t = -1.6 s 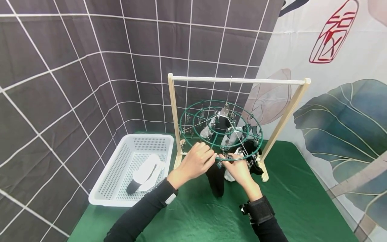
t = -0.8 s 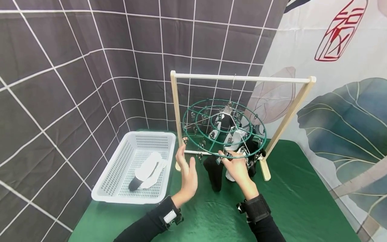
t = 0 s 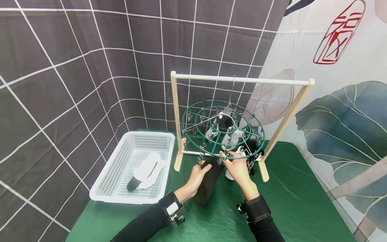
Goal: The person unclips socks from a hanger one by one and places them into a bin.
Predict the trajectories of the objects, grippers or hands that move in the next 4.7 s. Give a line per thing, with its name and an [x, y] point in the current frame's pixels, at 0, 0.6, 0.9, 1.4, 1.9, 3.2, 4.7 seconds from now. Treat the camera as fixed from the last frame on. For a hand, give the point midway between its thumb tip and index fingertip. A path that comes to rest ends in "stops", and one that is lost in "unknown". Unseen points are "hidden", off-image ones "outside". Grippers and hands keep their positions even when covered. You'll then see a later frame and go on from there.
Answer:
black sock: [208, 182] [208, 177] [202, 176] [176, 158] [150, 162] [149, 164] [143, 165]
left hand: [213, 166] [211, 164] [206, 160] [181, 142] [154, 147] [153, 159] [208, 151]
right hand: [225, 158] [224, 157] [228, 159] [227, 158] [226, 159] [226, 158] [224, 174]

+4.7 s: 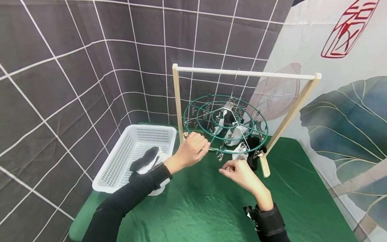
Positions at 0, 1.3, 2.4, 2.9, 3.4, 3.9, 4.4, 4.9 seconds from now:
black sock: hidden [240, 181] [233, 172] [219, 174] [214, 174] [207, 181] [195, 176] [161, 147]
left hand: [210, 146] [224, 148] [220, 151] [209, 137] [205, 157] [214, 161] [208, 158] [177, 142]
right hand: [225, 170] [248, 157] [247, 165] [237, 166] [233, 165] stops

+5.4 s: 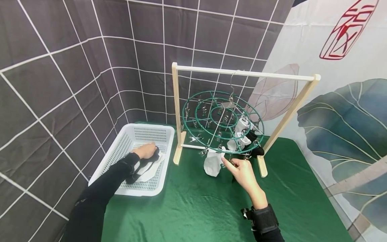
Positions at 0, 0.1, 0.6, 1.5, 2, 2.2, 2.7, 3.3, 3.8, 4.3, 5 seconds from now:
white sock: [213, 163] [213, 163] [213, 163] [213, 163] [213, 163] [213, 163] [214, 166] [211, 161] [206, 168] [211, 164] [207, 164]
left hand: [158, 149] [158, 149] [158, 150] [171, 129] [210, 143] [213, 144] [215, 144] [210, 143] [210, 145] [206, 147] [203, 154]
right hand: [233, 167] [233, 166] [234, 166] [234, 166] [231, 167] [228, 169] [221, 147] [218, 151] stops

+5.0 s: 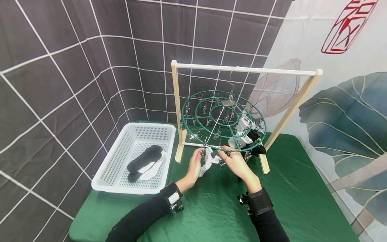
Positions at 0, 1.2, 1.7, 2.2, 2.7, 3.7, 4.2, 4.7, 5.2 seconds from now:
white sock: [207, 162] [203, 165] [189, 160] [167, 142] [157, 149] [157, 151] [155, 152] stops
left hand: [204, 152] [203, 154] [194, 146] [170, 131] [156, 142] [155, 147] [174, 119] [222, 137] [216, 132]
right hand: [219, 151] [221, 153] [222, 152] [222, 152] [225, 153] [227, 155] [229, 156] [226, 154] [253, 154]

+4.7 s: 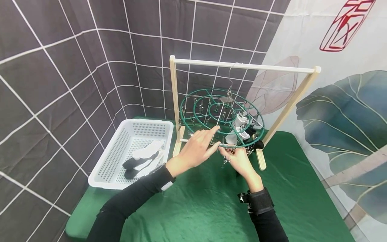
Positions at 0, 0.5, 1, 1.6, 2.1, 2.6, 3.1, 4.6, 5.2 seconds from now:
black sock: hidden [240, 165] [244, 178] [223, 180] [219, 175] [213, 175] [212, 170] [193, 157] [161, 148]
left hand: [220, 134] [213, 130] [212, 131] [223, 145] [214, 146] [209, 140] [202, 152] [196, 141] [162, 130]
right hand: [224, 152] [251, 152] [241, 156] [227, 155] [230, 160] [224, 161] [223, 160] [227, 161] [227, 161]

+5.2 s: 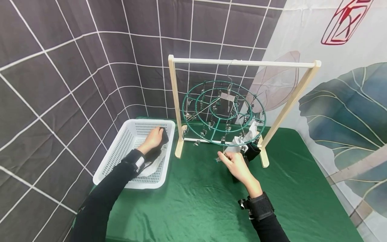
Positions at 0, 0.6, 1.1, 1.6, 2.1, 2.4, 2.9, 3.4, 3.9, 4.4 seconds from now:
black sock: [157, 146] [155, 152] [158, 150] [157, 151] [151, 151] stops
black sock: [252, 152] [252, 152] [252, 152] [252, 152] [252, 152] [252, 152] [252, 152] [252, 152] [230, 168] [228, 181]
left hand: [164, 129] [156, 142] [157, 146] [157, 145] [162, 132] [173, 124] [218, 144] [214, 142] [210, 141] [213, 139]
right hand: [227, 159] [228, 159] [229, 159] [229, 159] [230, 160] [230, 160] [226, 161] [232, 161] [235, 151] [226, 158]

